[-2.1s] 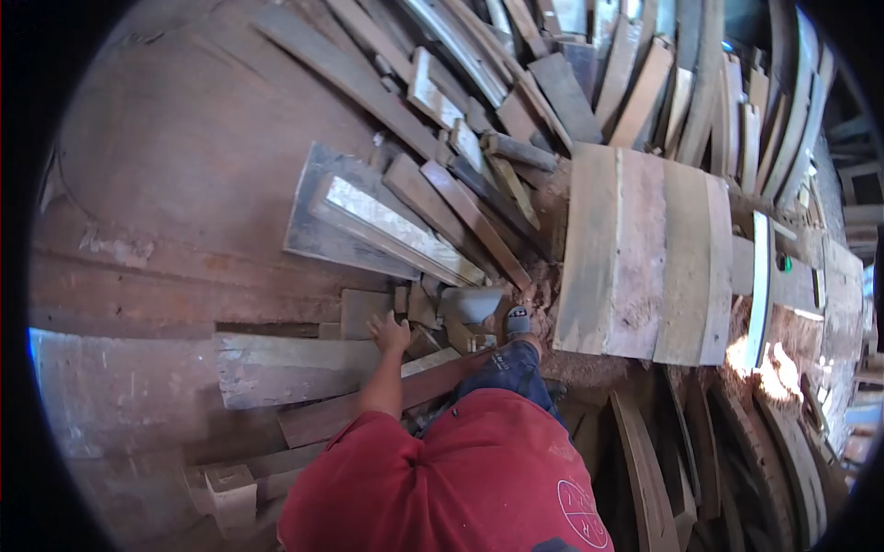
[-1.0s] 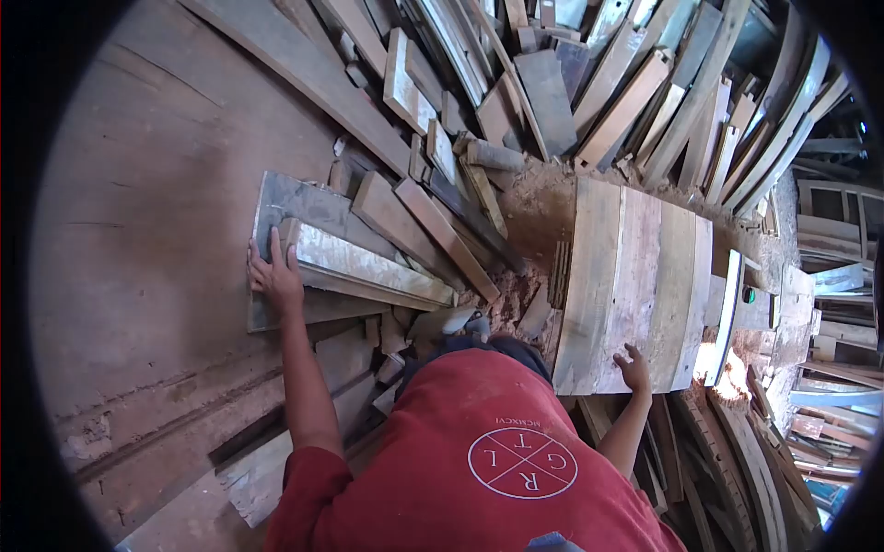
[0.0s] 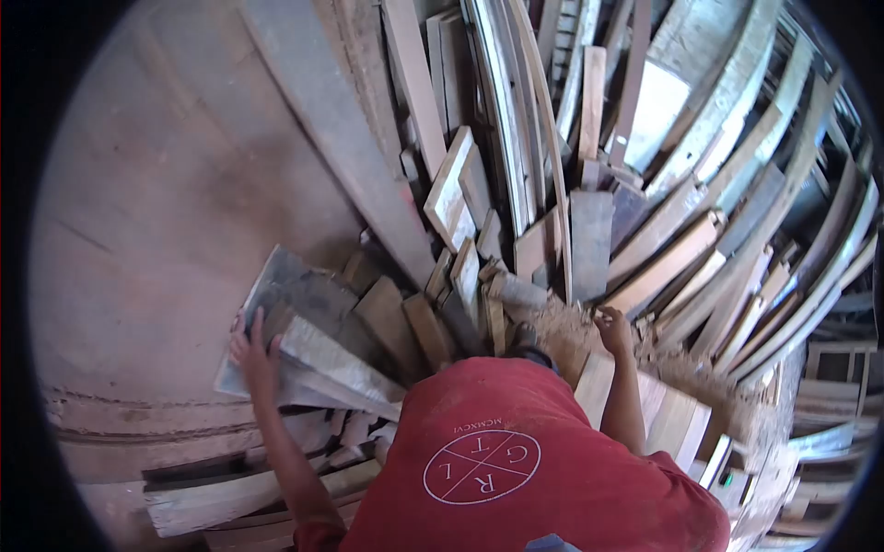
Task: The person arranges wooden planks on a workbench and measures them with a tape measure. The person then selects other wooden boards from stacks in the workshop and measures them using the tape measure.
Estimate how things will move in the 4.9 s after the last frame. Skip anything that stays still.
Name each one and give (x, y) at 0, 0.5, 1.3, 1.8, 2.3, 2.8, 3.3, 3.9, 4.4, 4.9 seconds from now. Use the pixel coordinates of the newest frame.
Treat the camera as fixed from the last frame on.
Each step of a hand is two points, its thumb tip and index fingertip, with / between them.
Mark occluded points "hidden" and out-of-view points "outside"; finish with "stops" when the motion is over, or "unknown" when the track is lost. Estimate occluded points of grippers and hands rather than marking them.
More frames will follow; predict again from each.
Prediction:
left hand: (274, 337)/(258, 310) (228, 68)/(199, 55) (244, 54)/(206, 42) (232, 68)/(189, 65) unknown
right hand: (595, 317)/(599, 307) (521, 213)/(521, 211) (469, 176)/(464, 168) (478, 182)/(471, 182) unknown

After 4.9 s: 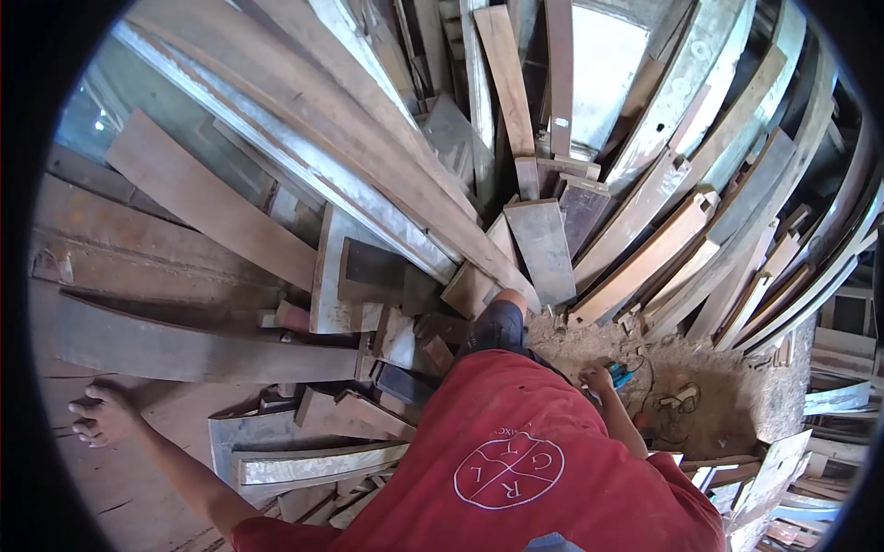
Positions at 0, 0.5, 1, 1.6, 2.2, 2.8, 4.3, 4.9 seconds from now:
left hand: (83, 385)/(72, 403) (150, 398)/(135, 413) (433, 295)/(423, 288) (449, 374)/(427, 378) (446, 317)/(438, 321) (419, 343)/(423, 347) (457, 269)/(454, 267) (481, 263)/(481, 263)
right hand: (577, 377)/(579, 371) (601, 325)/(598, 324) (609, 210)/(607, 207) (623, 303)/(626, 300) (631, 268)/(633, 266) (631, 273)/(633, 272) (647, 356)/(648, 355) (664, 390)/(663, 383)

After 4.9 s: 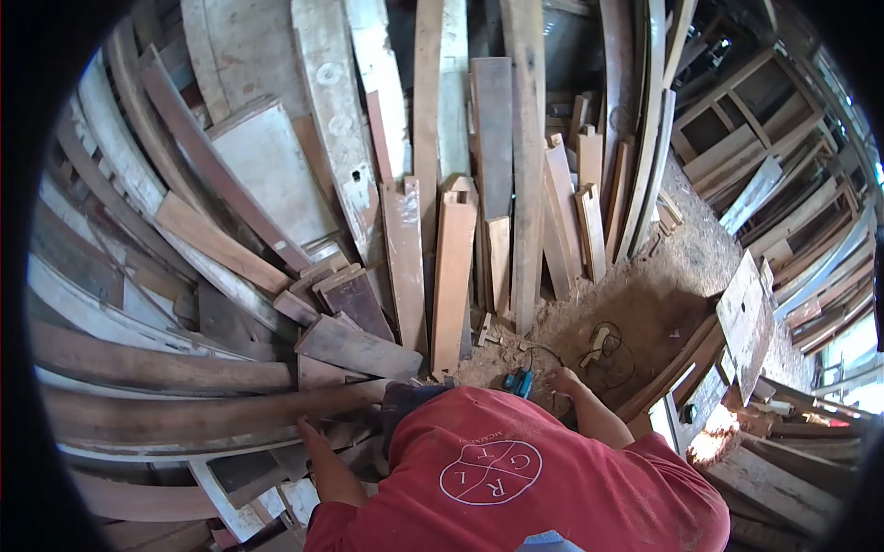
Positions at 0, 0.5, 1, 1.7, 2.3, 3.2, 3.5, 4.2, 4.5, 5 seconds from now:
long thin brown plank: (193, 418) (193, 418) (193, 418) (193, 418) (89, 362) (112, 399) (130, 397) (83, 379) stops
left hand: (302, 415)/(306, 412) (350, 460)/(350, 460) (346, 487)/(342, 485) unknown
right hand: (545, 388)/(542, 382) (520, 398)/(517, 392) (472, 374)/(472, 371) (186, 398)/(176, 379) (134, 454)/(113, 422) (134, 453)/(116, 417) (134, 446)/(119, 411) (131, 517)/(113, 485) (123, 511)/(120, 484) (146, 549)/(136, 528)

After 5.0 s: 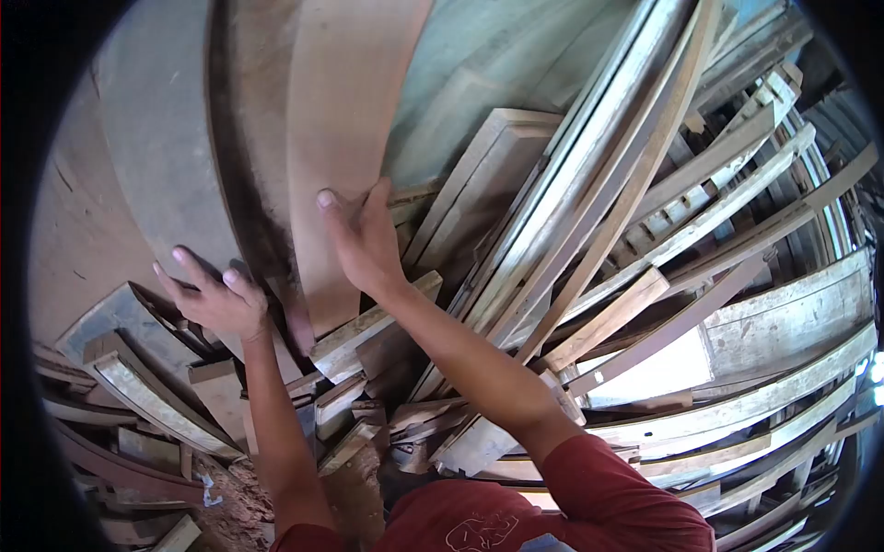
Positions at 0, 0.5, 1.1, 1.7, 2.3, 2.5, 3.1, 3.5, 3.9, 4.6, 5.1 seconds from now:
dark grey wide plank with a brown edge: (391, 357) (391, 357) (391, 357) (391, 357) (391, 357) (391, 357) (381, 356) (384, 357) (392, 374) (409, 368) (411, 353)
long thin brown plank: (628, 200) (628, 200) (588, 289) (563, 319) (566, 312) (571, 303) stops
wide light tan board: (345, 138) (317, 285) stops
right hand: (327, 204)/(359, 182) (564, 185)/(579, 151) (592, 161)/(596, 132) (558, 173)/(556, 148) (534, 196)/(540, 168) (409, 295)/(403, 268) (390, 352)/(385, 326) (400, 371)/(387, 342) (405, 363)/(396, 354) (423, 356)/(410, 348) (435, 352)/(414, 329)

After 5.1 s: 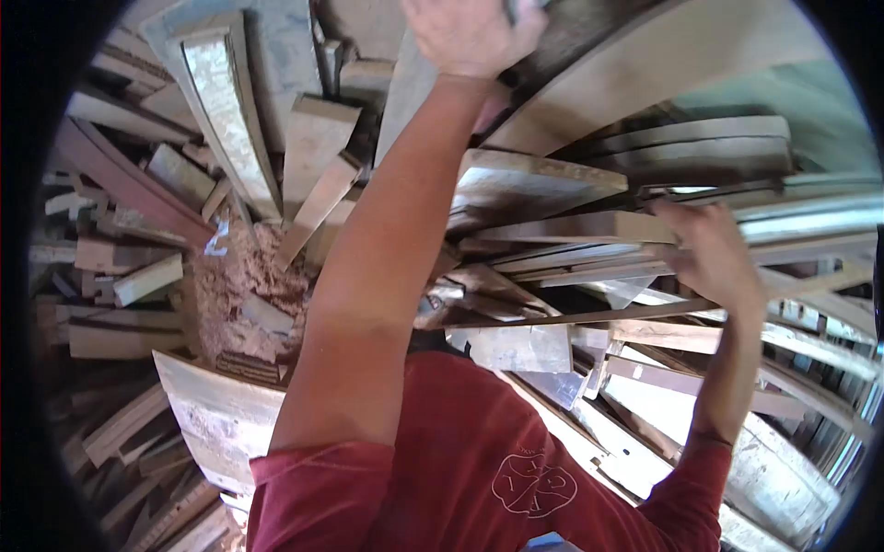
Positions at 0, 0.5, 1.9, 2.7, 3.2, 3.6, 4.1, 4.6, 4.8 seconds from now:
dark grey wide plank with a brown edge: (573, 229) (825, 346) (585, 401) (641, 428) (562, 488) (502, 500) (468, 484) (362, 471) (344, 451)
left hand: outside (465, 72)/(425, 13) outside (741, 532)/(763, 484) (693, 504)/(689, 462) (634, 462)/(624, 433) (609, 447)/(596, 432) (490, 519)/(483, 506) (442, 522)/(438, 508)

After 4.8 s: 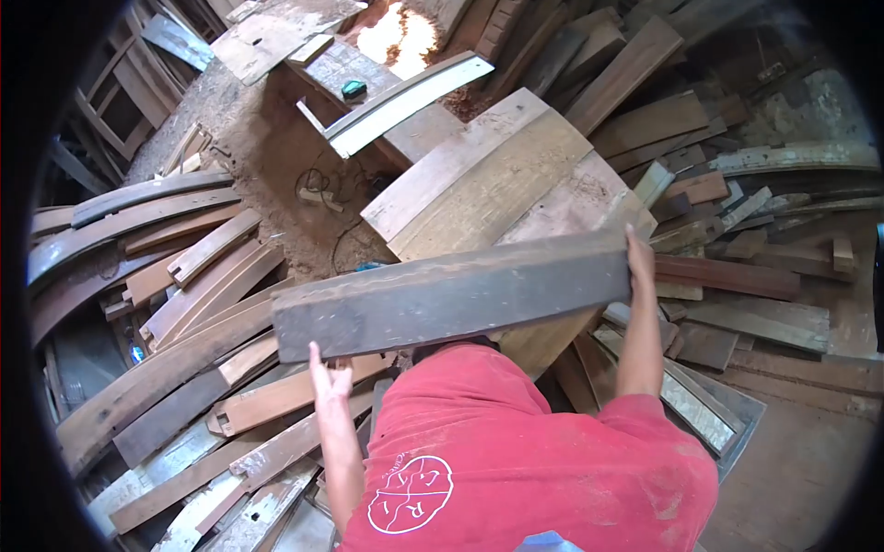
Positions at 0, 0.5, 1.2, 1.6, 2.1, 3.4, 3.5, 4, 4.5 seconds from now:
dark grey wide plank with a brown edge: (456, 294) (497, 263) (504, 269) (498, 254) (501, 256) (455, 268) (435, 253) (379, 208) (388, 169)
white painted plank: (407, 103) (407, 103) (407, 103) (407, 103) (407, 103) (407, 103) (407, 103) (410, 99) (394, 80)
left hand: (309, 341)/(323, 340) (386, 215)/(392, 221) (309, 326)/(303, 328) (303, 320)/(303, 317) (282, 302)/(282, 302) (391, 139)/(393, 150) (400, 123)/(403, 132) (377, 119)/(395, 100) (358, 91)/(375, 79)
right hand: (629, 227)/(625, 239) (654, 327)/(638, 338) (643, 335)/(631, 349) (559, 267)/(583, 273) (500, 236)/(535, 227) (546, 437)/(536, 455) (492, 448)/(483, 459) (305, 384)/(310, 389) (308, 290)/(317, 286)

